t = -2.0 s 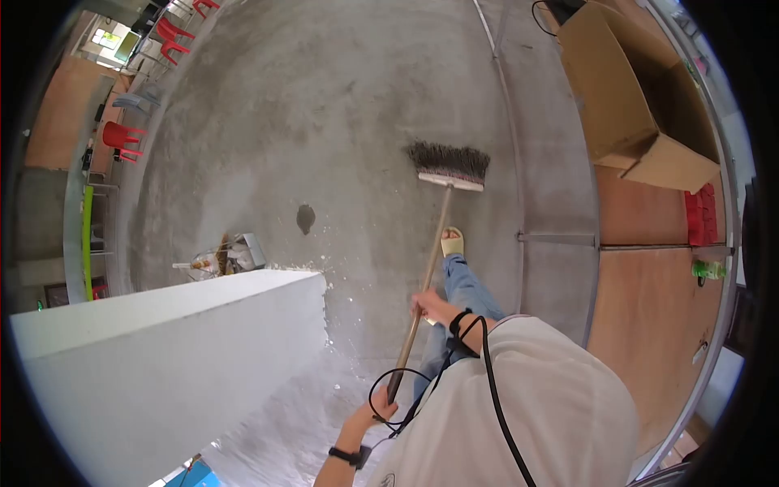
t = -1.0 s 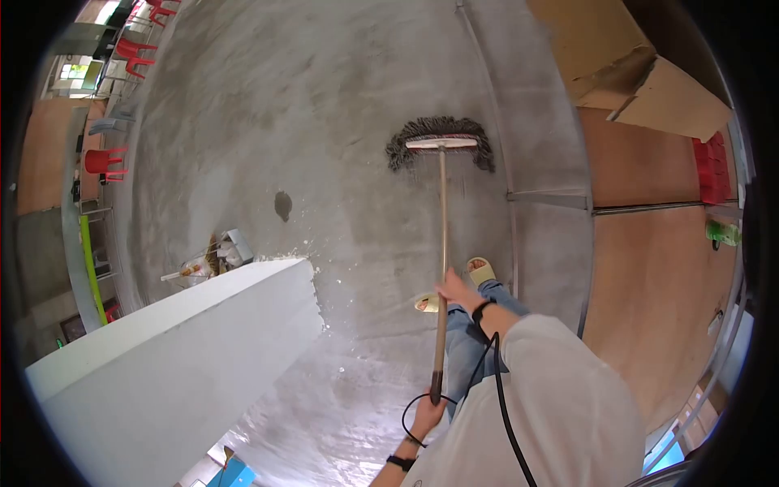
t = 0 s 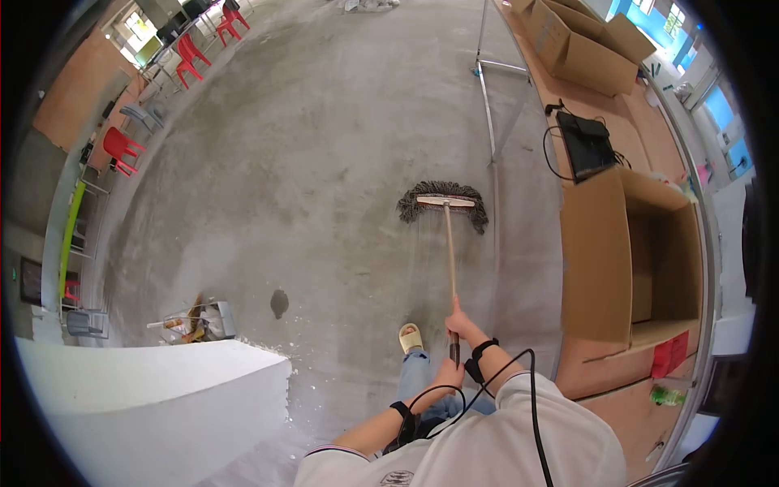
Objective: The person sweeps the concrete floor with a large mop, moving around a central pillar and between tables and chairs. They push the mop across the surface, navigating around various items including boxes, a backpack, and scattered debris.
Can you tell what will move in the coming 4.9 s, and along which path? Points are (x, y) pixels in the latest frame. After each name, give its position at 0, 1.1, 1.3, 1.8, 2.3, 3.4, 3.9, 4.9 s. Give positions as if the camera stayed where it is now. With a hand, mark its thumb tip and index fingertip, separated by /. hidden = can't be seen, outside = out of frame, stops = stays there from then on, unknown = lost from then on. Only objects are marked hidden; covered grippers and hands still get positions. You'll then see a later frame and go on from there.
wooden-handled gray string mop: (446, 201) (454, 65) (445, 67) (353, 138) (307, 184) (363, 37) (351, 55) (374, 75)
left hand: (463, 362)/(457, 368) (434, 144)/(429, 150) (396, 148)/(390, 154) (265, 260)/(261, 273) (272, 353)/(275, 361) (344, 95)/(340, 106) (289, 136)/(282, 147) (289, 156)/(286, 164)
right hand: (449, 322)/(460, 297) (430, 135)/(444, 129) (404, 133)/(422, 128) (290, 229)/(319, 218) (294, 319)/(298, 317) (422, 88)/(426, 89) (339, 135)/(336, 145) (331, 147)/(336, 152)

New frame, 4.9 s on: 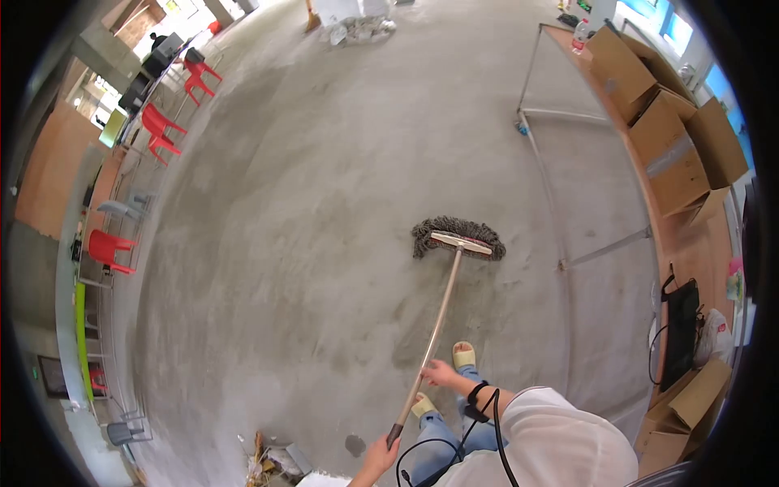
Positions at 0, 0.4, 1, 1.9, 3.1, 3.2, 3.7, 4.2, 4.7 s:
wooden-handled gray string mop: (460, 242) (508, 161) (483, 76) (543, 96) (528, 168) (521, 150) (510, 77) (459, 99) (420, 190)
left hand: (399, 441)/(391, 440) (468, 296)/(457, 307) (500, 157)/(496, 167) (573, 214)/(567, 226) (578, 346)/(576, 353) (574, 315)/(571, 323) (522, 174)/(523, 185) (392, 232)/(388, 245) (397, 403)/(396, 403)
right hand: (423, 371)/(425, 366) (538, 302)/(536, 298) (555, 227)/(552, 226) (578, 196)/(573, 199) (549, 299)/(549, 275) (540, 275)/(542, 250) (543, 171)/(539, 171) (444, 209)/(438, 225) (411, 319)/(423, 316)

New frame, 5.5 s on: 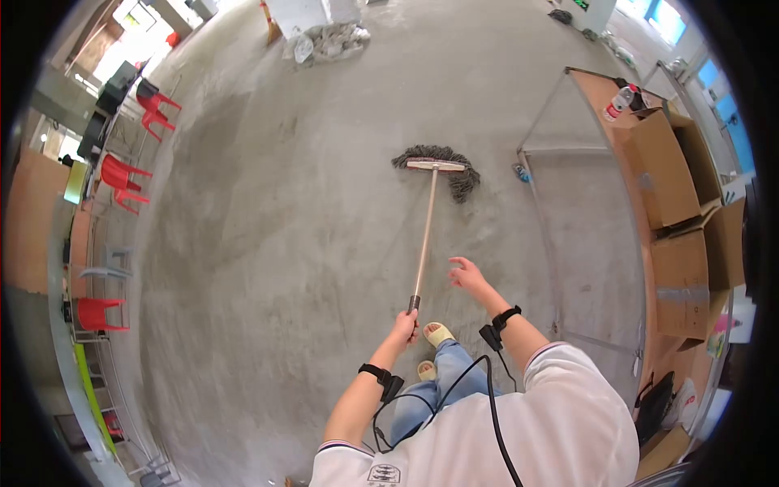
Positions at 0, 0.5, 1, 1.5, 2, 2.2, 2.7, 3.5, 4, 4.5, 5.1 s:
wooden-handled gray string mop: (436, 166) (394, 263) (333, 366) (326, 303) (326, 199) (338, 146) (338, 132) (253, 261) (274, 222) (298, 127) (309, 94)
left hand: (417, 309)/(417, 315) (340, 403)/(343, 409) outside (344, 471)/(346, 469) (339, 335)/(342, 344) (343, 263)/(346, 274) (285, 257)/(287, 268) (208, 420)/(215, 423) (206, 392)/(208, 393) (220, 258)/(229, 264) (266, 197)/(266, 208)
right hand: (453, 271)/(450, 259) (371, 340)/(368, 343) (342, 472)/(334, 466) (355, 416)/(363, 398) (343, 301)/(362, 278) (347, 241)/(361, 226) (309, 228)/(315, 230) (258, 351)/(260, 354) (254, 325)/(258, 324) (293, 217)/(299, 217) (434, 240)/(434, 240)

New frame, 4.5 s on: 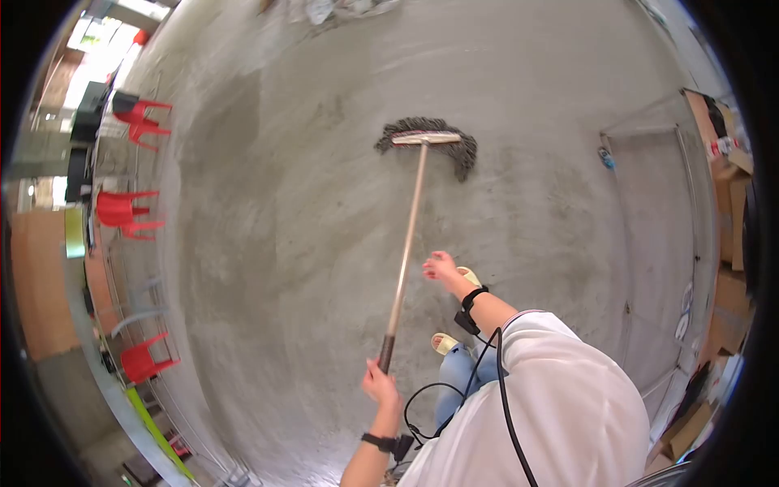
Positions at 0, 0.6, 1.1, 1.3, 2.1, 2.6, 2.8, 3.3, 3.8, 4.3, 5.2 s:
wooden-handled gray string mop: (426, 139) (478, 103) (427, 271) (425, 293) (372, 199) (291, 276) (254, 323) (249, 349) (249, 320) (221, 244) (216, 301)
left hand: (370, 362)/(382, 361) (437, 280)/(438, 295) (407, 440)/(404, 438) (410, 448)/(410, 448) (332, 364)/(330, 367) (264, 378)/(266, 378) (227, 401)/(229, 400) (257, 466)/(261, 464) (265, 456)/(270, 456) (241, 364)/(244, 362) (202, 388)/(206, 391)
right hand: (429, 262)/(431, 256) (588, 279)/(585, 276) (448, 323)/(448, 319) (419, 339)/(421, 339) (380, 271)/(385, 268) (322, 291)/(324, 291) (283, 328)/(285, 330) (290, 410)/(294, 410) (290, 400)/(298, 390) (270, 308)/(274, 297) (246, 335)/(252, 336)

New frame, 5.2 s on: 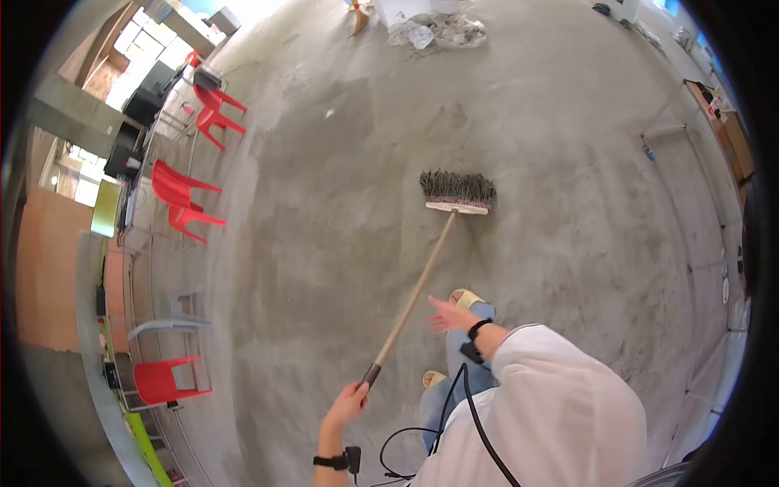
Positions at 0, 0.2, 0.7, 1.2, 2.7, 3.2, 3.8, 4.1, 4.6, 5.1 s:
wooden-handled gray string mop: (456, 208) (434, 263) (417, 284) (434, 175) (470, 297) (515, 182) (534, 108) (541, 119) (540, 212) (477, 402)
left hand: (367, 386)/(371, 394) (364, 462)/(366, 466) outside (394, 355)/(385, 363) outside (501, 371)/(491, 370) (543, 228)/(532, 231) (546, 274)/(533, 275) (530, 361)/(519, 356) (466, 453)/(461, 445)
right hand: (432, 303)/(430, 311) (390, 370)/(394, 372) (403, 412)/(412, 406) (458, 294)/(457, 289) (480, 396)/(479, 394) (515, 280)/(512, 276) (634, 305)/(632, 304) (624, 317)/(622, 316) (547, 291)/(543, 296) (475, 388)/(472, 388)

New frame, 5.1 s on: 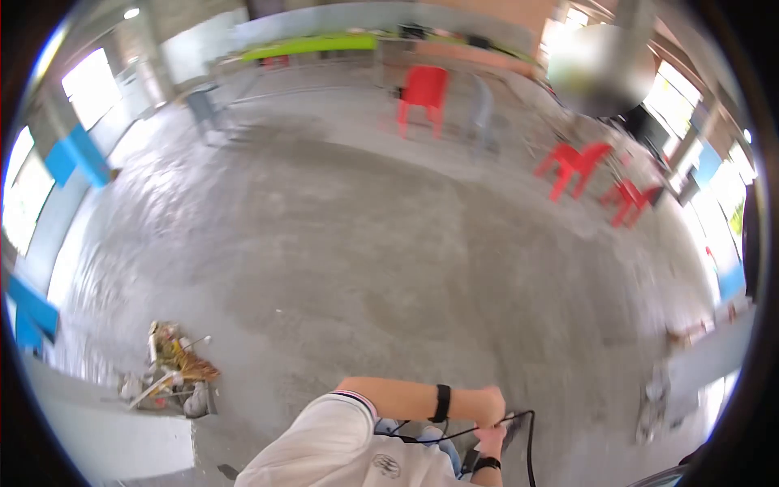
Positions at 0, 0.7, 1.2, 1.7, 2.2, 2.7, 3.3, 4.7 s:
wooden-handled gray string mop: (506, 429) (424, 240) (346, 146) (344, 124) (339, 102) (330, 76) (326, 67) (307, 90)
left hand: (481, 424)/(485, 419) (350, 219)/(353, 216) (300, 139)/(304, 139) (299, 100)/(302, 103) (312, 82)/(314, 84) (309, 60)/(310, 62) (299, 54)/(300, 54) (253, 62)/(255, 62)
right hand: (488, 424)/(488, 422) (389, 258)/(401, 250) (347, 170)/(347, 174) (341, 150)/(339, 151) (341, 131)/(339, 131) (328, 99)/(329, 100) (317, 89)/(318, 89) (276, 80)/(277, 84)

